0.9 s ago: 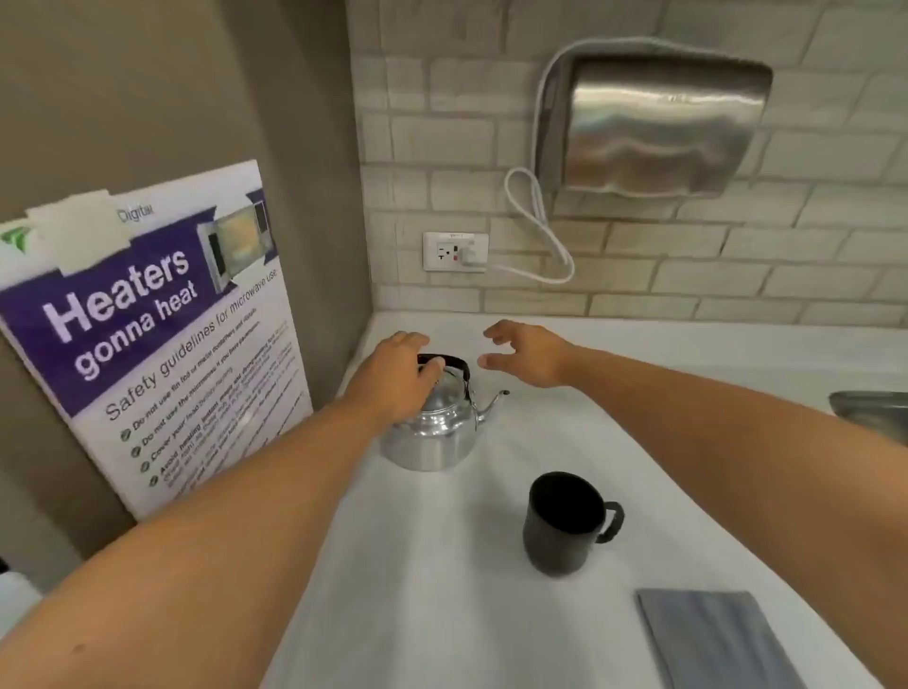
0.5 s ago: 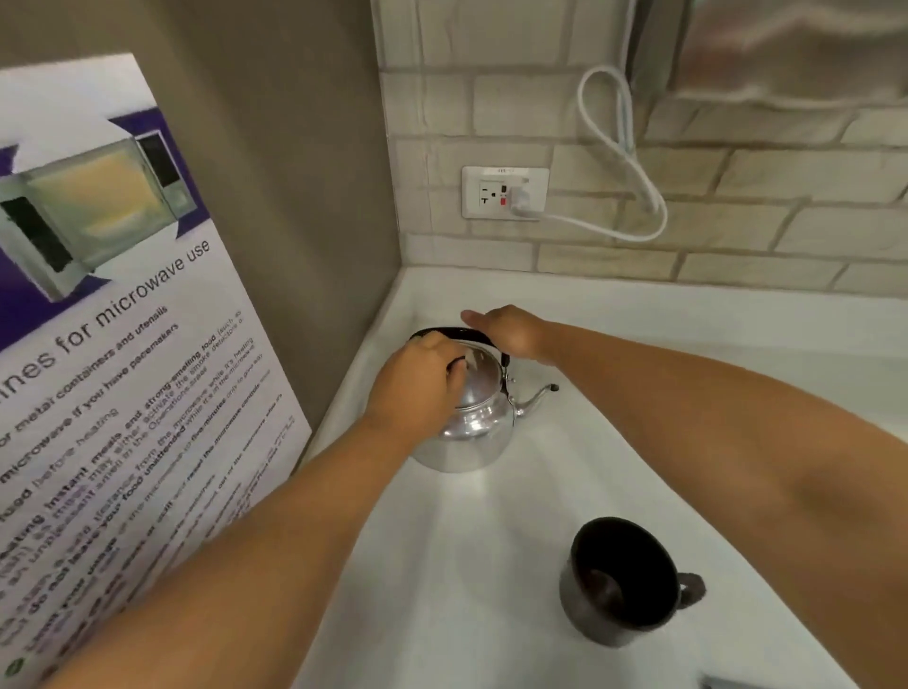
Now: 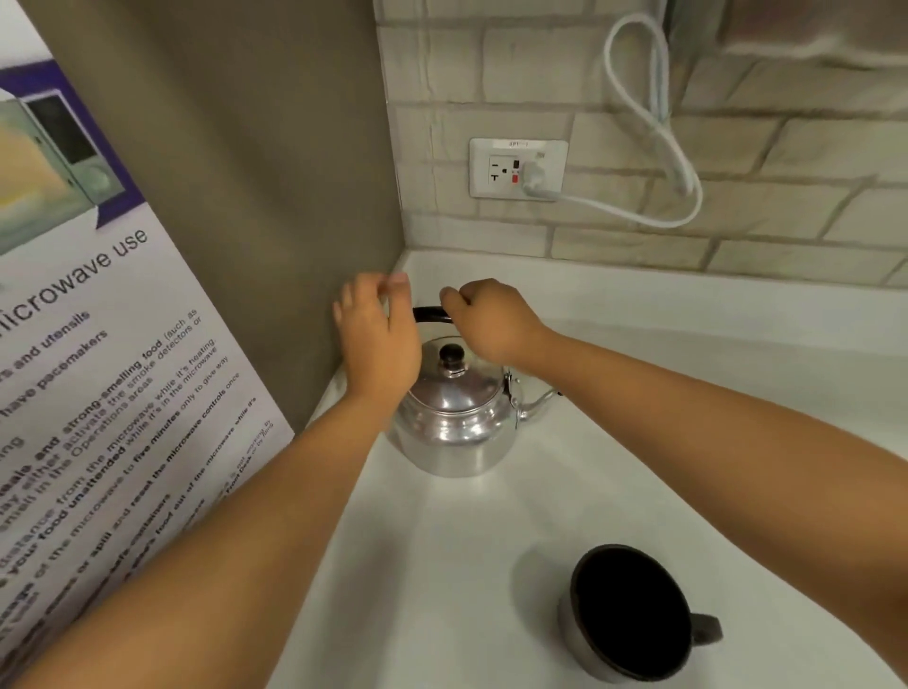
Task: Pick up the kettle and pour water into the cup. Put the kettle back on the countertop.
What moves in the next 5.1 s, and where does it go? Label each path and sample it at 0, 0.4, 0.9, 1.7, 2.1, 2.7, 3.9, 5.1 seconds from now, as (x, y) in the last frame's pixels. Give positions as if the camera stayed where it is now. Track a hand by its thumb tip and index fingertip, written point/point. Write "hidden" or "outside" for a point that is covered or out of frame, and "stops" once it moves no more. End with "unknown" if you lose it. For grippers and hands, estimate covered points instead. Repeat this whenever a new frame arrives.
silver kettle with black handle: (454, 406) (440, 408) (395, 533) (439, 615) (453, 640) (436, 643) (459, 631) (467, 414)
left hand: (394, 278)/(403, 299) (392, 272)/(383, 317) (352, 313)/(323, 385) (482, 394)/(450, 456) (539, 393)/(511, 455) (544, 373)/(522, 433) (484, 386)/(446, 452) (438, 288)/(427, 317)
right hand: (449, 293)/(466, 326) (468, 261)/(464, 308) (734, 535)/(686, 557) (705, 594)/(705, 641) (709, 597)/(715, 645) (711, 598)/(722, 647) (708, 596)/(703, 640) (498, 323)/(513, 326)

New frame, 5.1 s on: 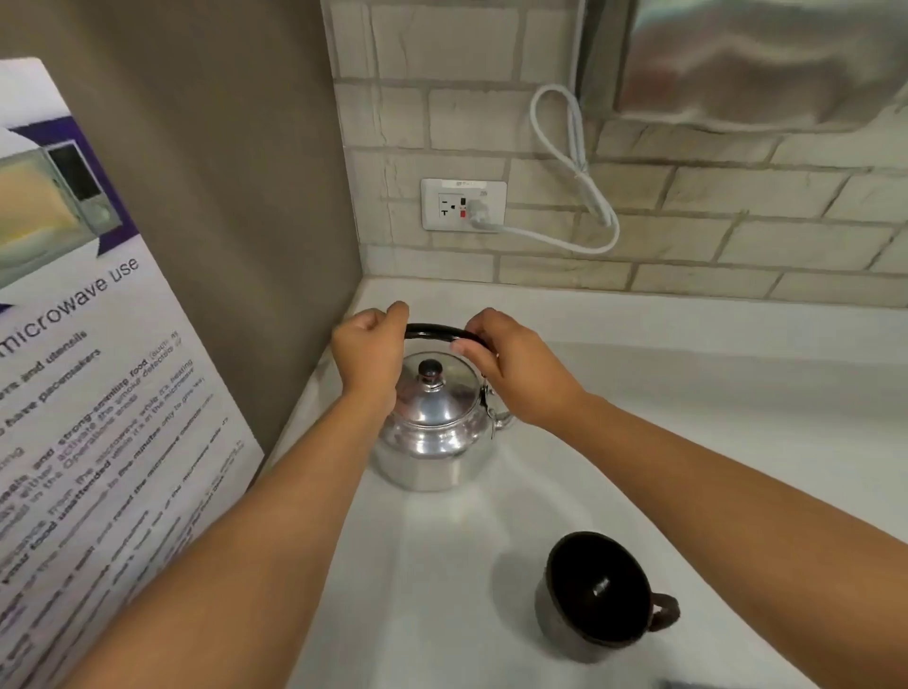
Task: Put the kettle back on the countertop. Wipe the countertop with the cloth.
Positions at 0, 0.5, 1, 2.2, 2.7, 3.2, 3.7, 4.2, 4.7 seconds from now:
gray folded cloth: hidden hidden hidden outside outside outside (420, 581) (442, 586) outside
left hand: (399, 310)/(390, 337) (393, 308)/(398, 312) (404, 324)/(407, 332) (482, 688)/(446, 594) outside/(451, 607) (445, 687)/(440, 612) (456, 568)/(444, 510) (473, 581)/(465, 520) outside
right hand: (455, 338)/(468, 342) (451, 312)/(457, 326) (449, 328)/(479, 356) outside/(701, 676) outside/(707, 613) outside outside/(657, 657) outside/(655, 657) outside/(657, 662)

